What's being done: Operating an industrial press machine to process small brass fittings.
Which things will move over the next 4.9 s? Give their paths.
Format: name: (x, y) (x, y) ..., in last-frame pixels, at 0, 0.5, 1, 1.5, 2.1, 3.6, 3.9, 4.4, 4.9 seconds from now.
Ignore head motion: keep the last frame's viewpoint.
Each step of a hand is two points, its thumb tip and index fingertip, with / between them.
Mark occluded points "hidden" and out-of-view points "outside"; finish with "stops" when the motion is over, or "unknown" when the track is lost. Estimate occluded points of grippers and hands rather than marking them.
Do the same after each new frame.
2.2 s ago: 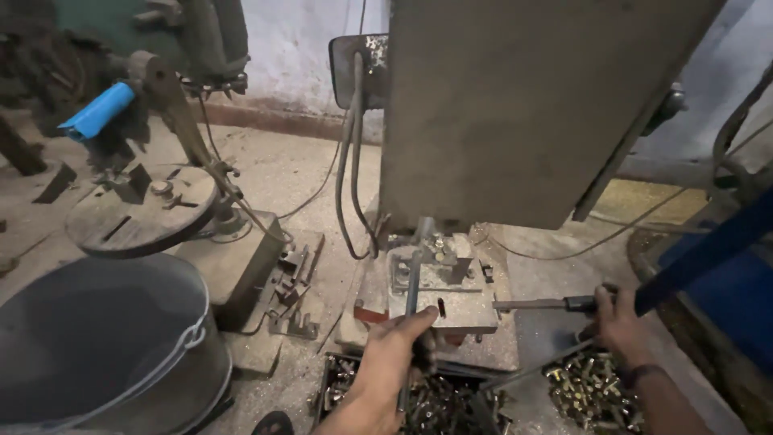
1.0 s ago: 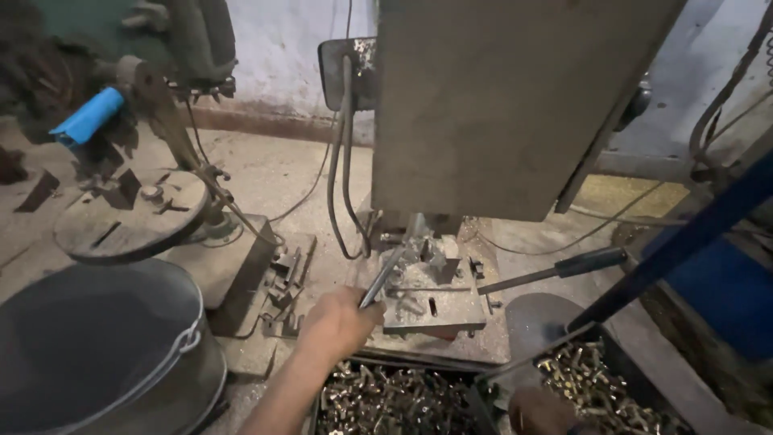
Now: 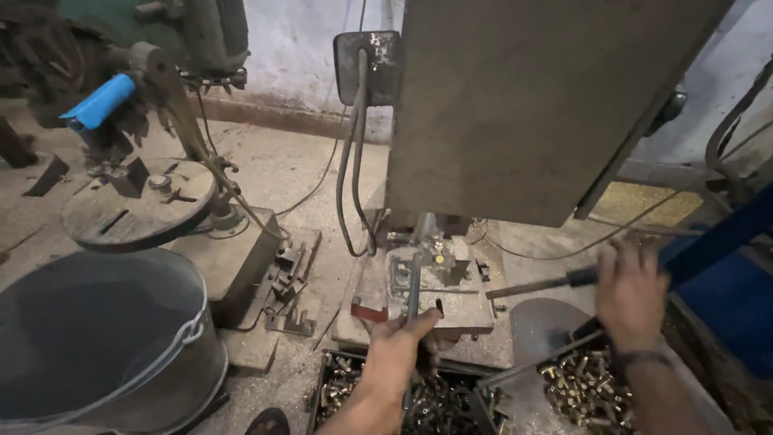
steel clamp lever rod: (413, 300) (415, 295) (409, 298) (379, 286) (380, 289) (414, 299) (401, 305) (369, 300) (378, 294)
feed lever with dark grip: (560, 282) (559, 311) (561, 282) stops
brass fitting: hidden hidden hidden hidden (433, 260) (428, 310) stops
left hand: (434, 314)/(435, 338) (432, 312)/(434, 334) (427, 326)/(424, 340) (383, 307)/(370, 307) (388, 313)/(365, 312) (429, 321)/(429, 344) (413, 338)/(395, 337) (376, 325)/(368, 319) (383, 325)/(366, 313)
right hand: (600, 254)/(614, 237) (597, 299)/(593, 296) (567, 354)/(568, 357) (517, 414)/(511, 395) (442, 282)/(451, 277) (597, 317)/(597, 327) (495, 407)/(494, 387) (520, 373)/(536, 362) (437, 320)/(433, 301)

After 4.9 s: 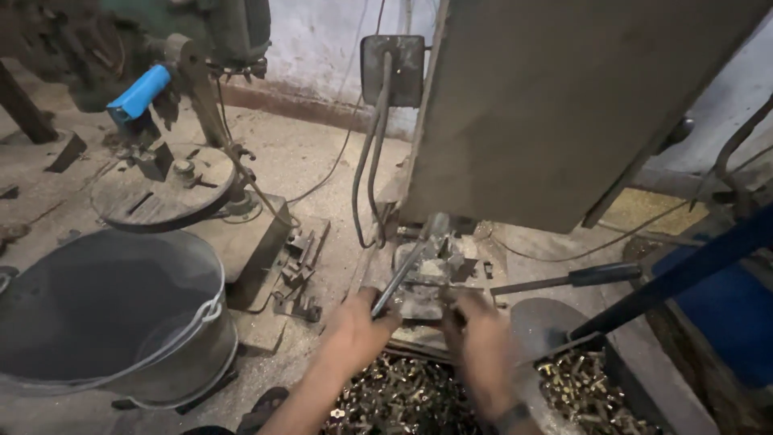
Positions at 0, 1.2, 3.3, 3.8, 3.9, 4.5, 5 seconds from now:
steel clamp lever rod: (391, 288) (421, 308) (411, 301) (400, 297) (403, 299) (422, 304) (424, 304)
feed lever with dark grip: (566, 280) (566, 280) (566, 280) (566, 280) (566, 280) (570, 312) (565, 320)
brass fitting: hidden hidden hidden (446, 259) (447, 258) (431, 307) (431, 307)
left hand: (395, 317)/(378, 305) (410, 337)/(399, 339) (406, 330)/(393, 324) (399, 329)/(378, 333) (414, 342)/(389, 344) (435, 329)/(444, 356) (440, 328)/(445, 351)
right hand: (448, 315)/(446, 297) (358, 402)/(364, 398) unknown

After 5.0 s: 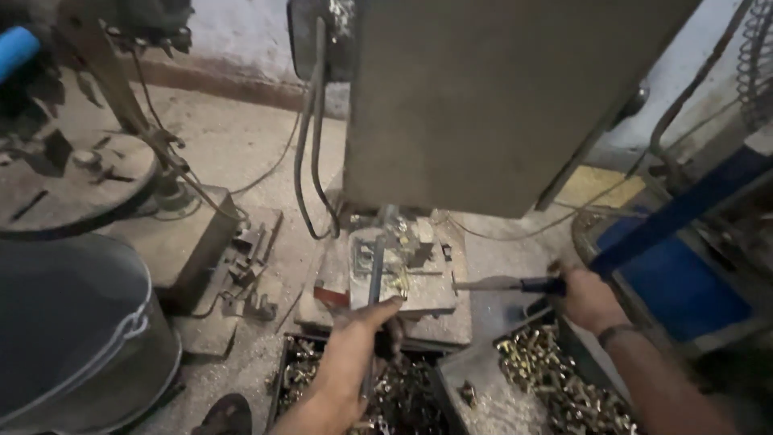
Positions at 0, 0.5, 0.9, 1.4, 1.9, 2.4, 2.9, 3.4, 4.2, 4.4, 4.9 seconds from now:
steel clamp lever rod: (376, 283) (363, 289) (329, 271) (352, 281) (369, 286) (374, 287) (358, 276) (348, 274) (361, 286) (348, 282) (347, 281)
feed lever with dark grip: (519, 284) (517, 261) (517, 261) (517, 261) (515, 279) (521, 286) (526, 261) stops
brass fitting: hidden hidden (467, 325) (381, 243) (402, 247) (402, 247) (402, 247) (402, 247) hidden hidden hidden
brass fitting: hidden hidden hidden hidden hidden hidden hidden hidden hidden (481, 344) (387, 252)
left hand: (394, 305)/(400, 328) (371, 321)/(362, 328) (327, 295)/(314, 293) (359, 320)/(345, 329) (387, 304)/(387, 319) (394, 309)/(399, 325) (366, 309)/(346, 312) (357, 307)/(344, 304) (375, 314)/(367, 317) (351, 312)/(337, 308) (352, 315)/(335, 311)
right hand: (554, 302)/(555, 277) (473, 410)/(470, 392) (466, 337)/(475, 325) (393, 265)/(410, 254) (527, 286)/(542, 262) (545, 309)/(551, 276) (531, 398)/(528, 363) (486, 411)/(494, 401) (484, 394)/(488, 394) (486, 345)/(490, 336) (400, 265)/(398, 253)

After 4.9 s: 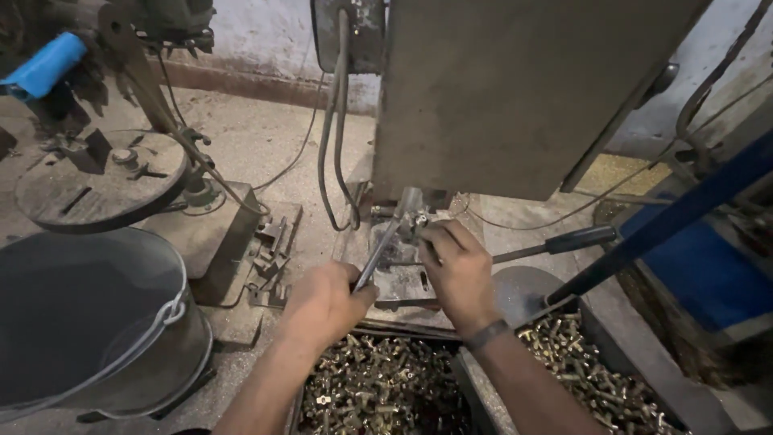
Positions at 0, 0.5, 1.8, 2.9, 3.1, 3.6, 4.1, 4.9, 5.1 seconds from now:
steel clamp lever rod: (371, 265) (397, 272) (365, 263) (368, 263) (390, 273) (395, 271) (395, 268) (368, 260) (364, 262)
feed lever with dark grip: (543, 248) (542, 263) (542, 248) (542, 248) (542, 248) (538, 266) (535, 272) (533, 245) (533, 245)
left hand: (376, 295)/(359, 293) (413, 289)/(417, 309) (368, 282)/(354, 279) (371, 286)/(360, 284) (404, 311)/(384, 322) (414, 288)/(415, 310) (415, 288)/(422, 302) (368, 283)/(357, 283) (368, 283)/(355, 284)
right hand: (422, 247)/(420, 236) (586, 274)/(586, 229) (542, 394)/(543, 375) (417, 268)/(415, 253) (421, 255)/(429, 248) (567, 292)/(574, 245) (566, 296)/(563, 264) (527, 365)/(523, 346) (513, 367)/(511, 360)

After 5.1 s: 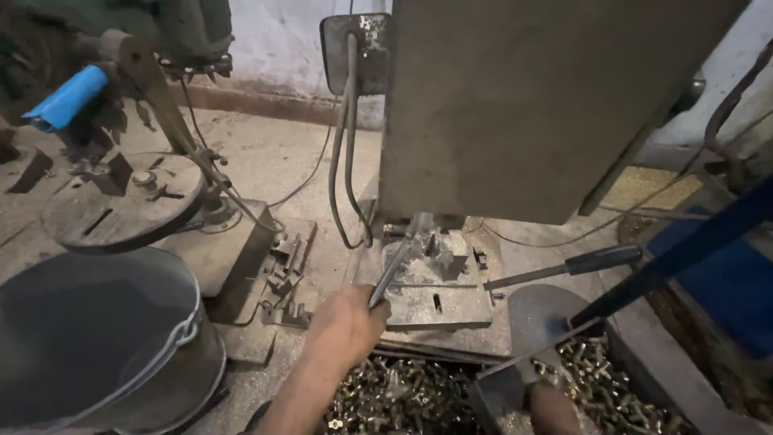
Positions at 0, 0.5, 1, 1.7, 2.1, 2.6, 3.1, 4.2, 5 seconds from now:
steel clamp lever rod: (383, 284) (388, 283) (413, 296) (416, 292) (415, 292) (385, 276) (383, 280) (415, 291) (414, 290)
feed lever with dark grip: (563, 269) (563, 269) (563, 269) (563, 302) (565, 271) (565, 271) (565, 271) (568, 285) (569, 272)
brass fitting: hidden (459, 282) (442, 247) (442, 247) (442, 247) (442, 247) hidden hidden hidden
brass fitting: hidden hidden hidden hidden hidden hidden (538, 348) (442, 245) (442, 245)
left hand: (388, 307)/(374, 307) (392, 305)/(375, 309) (438, 319)/(441, 345) (436, 312)/(442, 337) (432, 321)/(423, 326) (389, 298)/(375, 264) (389, 298)/(377, 273) (434, 307)/(436, 305) (427, 304)/(418, 299)
right hand: (540, 394)/(538, 386) (463, 296)/(469, 284) (558, 265)/(554, 230) (592, 336)/(586, 292) (599, 356)/(625, 332) (546, 421)/(553, 389) (528, 353)/(534, 348) (607, 311)/(609, 261) (590, 345)/(600, 338)

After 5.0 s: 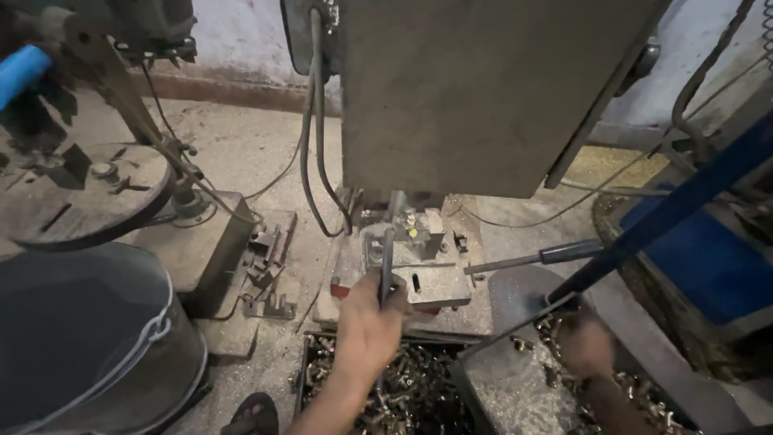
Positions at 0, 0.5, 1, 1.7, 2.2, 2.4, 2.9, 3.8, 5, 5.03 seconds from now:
steel clamp lever rod: (385, 275) (353, 267) (362, 267) (383, 277) (387, 277) (386, 274) (366, 268) (366, 271) (366, 269) (372, 271)
feed lever with dark grip: (536, 259) (536, 259) (536, 259) (532, 261) (534, 282) (539, 271) (543, 247) stops
brass fitting: hidden hidden (412, 266) (410, 234) (410, 234) (410, 234) (410, 234) hidden hidden hidden
left hand: (399, 289)/(390, 284) (358, 285)/(352, 267) (368, 288)/(358, 273) (409, 288)/(412, 294) (413, 288)/(418, 293) (410, 289)/(414, 289) (367, 291)/(370, 283) (375, 294)/(370, 290) (385, 298)/(372, 301) (394, 306)/(381, 304)
right hand: (563, 322)/(572, 315) (503, 384)/(506, 372) (420, 292)/(426, 261) (545, 253)/(563, 230) (551, 309)/(561, 268) (573, 286)/(585, 254) (536, 381)/(550, 380) (421, 269)/(416, 255) (411, 258)/(409, 245) (412, 259)/(411, 246)

